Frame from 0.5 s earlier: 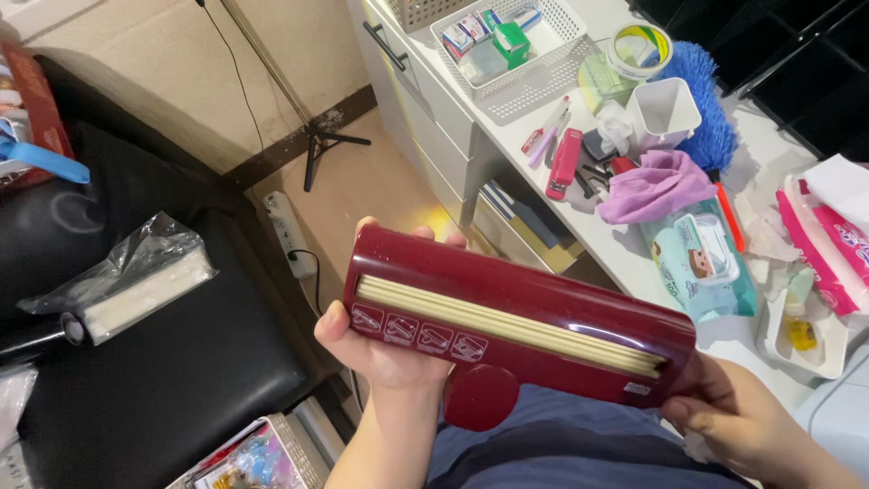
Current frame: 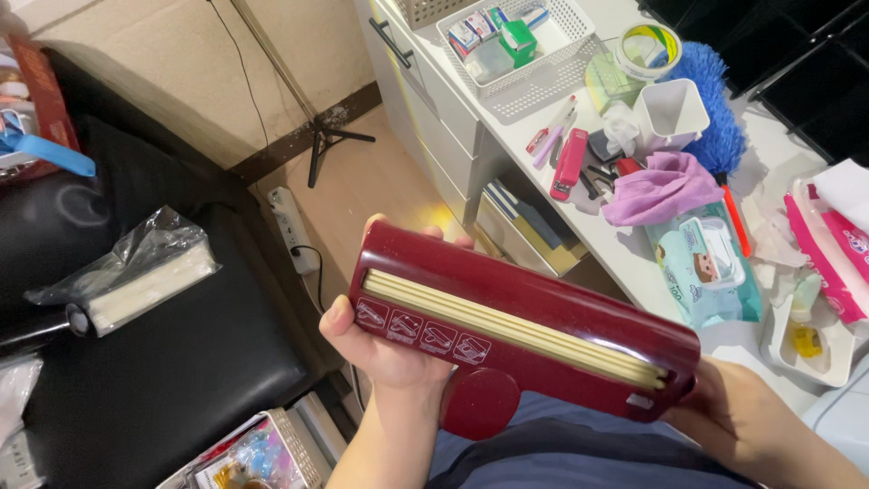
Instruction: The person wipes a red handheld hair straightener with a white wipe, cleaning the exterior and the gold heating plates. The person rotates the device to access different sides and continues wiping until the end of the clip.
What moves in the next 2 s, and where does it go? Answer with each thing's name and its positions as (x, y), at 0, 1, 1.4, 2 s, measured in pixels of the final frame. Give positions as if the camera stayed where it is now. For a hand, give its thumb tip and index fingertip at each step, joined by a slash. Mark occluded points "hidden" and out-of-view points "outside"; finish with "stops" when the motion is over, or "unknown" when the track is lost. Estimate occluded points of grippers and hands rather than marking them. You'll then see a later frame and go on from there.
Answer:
dark red hair straightener with gold plates: (521, 326) (530, 328) (549, 335) (547, 341)
white wipe: hidden hidden (526, 294) (535, 331)
left hand: (340, 307)/(390, 236) (404, 263)/(456, 214) (438, 245)/(481, 215) (442, 258)/(478, 230)
right hand: (661, 417)/(640, 376) (697, 446)/(678, 375) (540, 317)/(525, 292) (548, 330)/(530, 314)

